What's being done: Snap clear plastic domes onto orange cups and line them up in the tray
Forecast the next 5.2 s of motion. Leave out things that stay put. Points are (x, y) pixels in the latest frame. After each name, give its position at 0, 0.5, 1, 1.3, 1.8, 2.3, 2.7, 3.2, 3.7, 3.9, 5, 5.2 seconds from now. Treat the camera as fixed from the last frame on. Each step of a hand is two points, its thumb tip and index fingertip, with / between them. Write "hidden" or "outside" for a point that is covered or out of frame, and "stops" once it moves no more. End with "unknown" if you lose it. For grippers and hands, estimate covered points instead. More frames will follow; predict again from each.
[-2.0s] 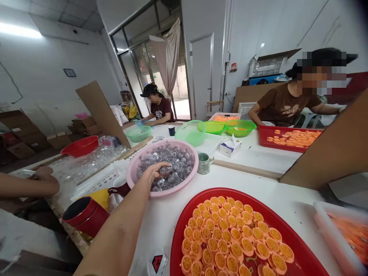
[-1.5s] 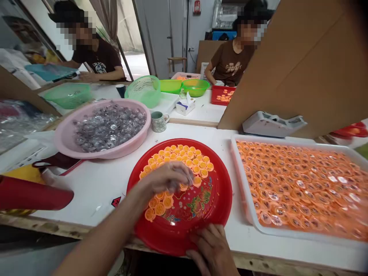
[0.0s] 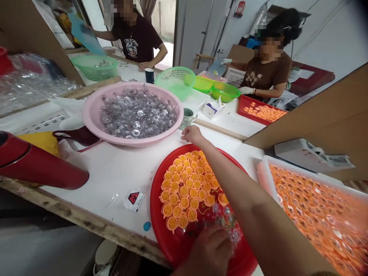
handful of clear plastic domes: (224, 222) (242, 222) stops
orange cup: (183, 221) (183, 221) (199, 221) (206, 223) (221, 235) (224, 240) (226, 240) (226, 236) (227, 234) (229, 236) (234, 234) (236, 237)
clear plastic dome: hidden hidden (242, 234) (244, 247) (255, 259) (256, 260) (255, 255) (255, 255) (255, 252) (255, 251) (245, 242) (248, 244)
left hand: (231, 247)/(232, 253) (198, 222)/(196, 218) (199, 227)/(205, 231) (211, 237)/(215, 230) (234, 248)/(238, 248) (240, 255)/(241, 253) (246, 257)/(242, 251) (246, 255)/(238, 238) (247, 250)/(238, 229) (247, 247)/(239, 233) (250, 253)/(247, 235) (249, 255)/(250, 240)
right hand: (182, 135)/(182, 133) (237, 239)/(240, 234) (240, 240)/(238, 237) (245, 251)/(243, 244) (262, 268)/(258, 259) (263, 268)/(259, 260) (257, 259)/(254, 251) (259, 254)/(256, 249) (262, 251)/(254, 241) (257, 250)/(253, 244) (246, 245)/(244, 242) (251, 249)/(249, 248)

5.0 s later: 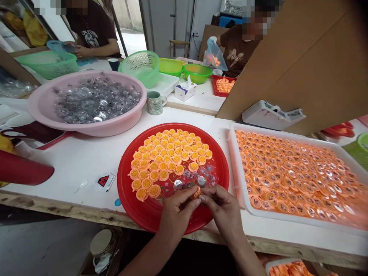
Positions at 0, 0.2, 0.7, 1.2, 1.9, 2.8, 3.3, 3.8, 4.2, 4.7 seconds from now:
orange cup: (197, 192) (199, 194) (199, 196) (197, 195) (278, 187) hidden hidden hidden hidden hidden
orange cup: (164, 176) (164, 176) (164, 176) (164, 176) (164, 176) (179, 171) (186, 189) (189, 194) stops
clear plastic dome: (198, 193) (200, 194) (200, 196) (198, 194) (278, 186) hidden hidden hidden hidden hidden
clear plastic dome: hidden hidden hidden hidden hidden (203, 185) (206, 186) (199, 192) (201, 191) (199, 193)
left hand: (200, 199)/(200, 187) (200, 202)/(201, 190) (196, 201)/(201, 194) (191, 200)/(196, 193) (189, 189)/(189, 185) (177, 171)/(182, 174) (191, 196)/(189, 185) (193, 203)/(191, 188) stops
right hand: (199, 195)/(199, 194) (202, 197)/(201, 197) (202, 200)/(200, 188) (202, 201)/(198, 194) (279, 183)/(284, 187) (207, 191)/(202, 183) (208, 184)/(205, 179) (200, 195)/(199, 185) (204, 191)/(204, 185) (204, 191)/(202, 189)

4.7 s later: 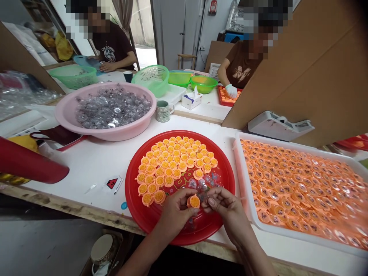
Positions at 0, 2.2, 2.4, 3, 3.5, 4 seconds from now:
orange cup: (194, 202) (299, 204) hidden hidden hidden hidden
orange cup: (177, 174) (177, 174) (177, 174) (178, 174) (184, 184) (185, 195)
clear plastic dome: (205, 201) (299, 203) hidden hidden hidden hidden
left hand: (199, 211)/(199, 196) (181, 180)/(183, 182) (181, 178)/(186, 182) (178, 175)/(180, 178) (188, 187)/(186, 183) (193, 205)/(193, 190)
right hand: (210, 198)/(208, 196) (301, 200)/(306, 202) (280, 194)/(278, 193) (204, 191)/(199, 191) (204, 194)/(202, 197) (203, 198)/(202, 196)

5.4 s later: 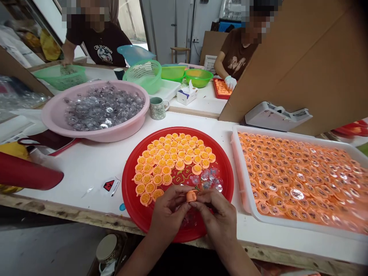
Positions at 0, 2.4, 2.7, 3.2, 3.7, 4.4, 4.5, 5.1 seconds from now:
orange cup: (158, 195) (158, 195) (157, 196) (170, 197) (175, 199) (180, 194) (180, 194) (188, 196)
left hand: (192, 203)/(192, 193) (151, 187)/(152, 186) (151, 198)/(156, 192) (166, 201)/(170, 199) (176, 204)/(176, 199) (183, 202)/(186, 192) (184, 202)/(187, 193) (189, 204)/(189, 191)

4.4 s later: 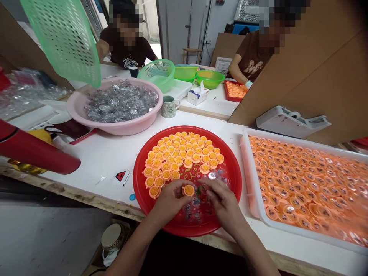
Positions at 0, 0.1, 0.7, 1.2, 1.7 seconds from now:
orange cup: (188, 190) (188, 190) (196, 192) stops
left hand: (192, 197)/(195, 188) (192, 197)/(195, 189) (198, 199)/(198, 187) (201, 192)/(202, 188) (203, 200)/(206, 186)
right hand: (207, 193)/(196, 183) (210, 198)/(192, 185) (207, 188)/(205, 183) (206, 193)/(205, 193) (206, 195)/(203, 194)

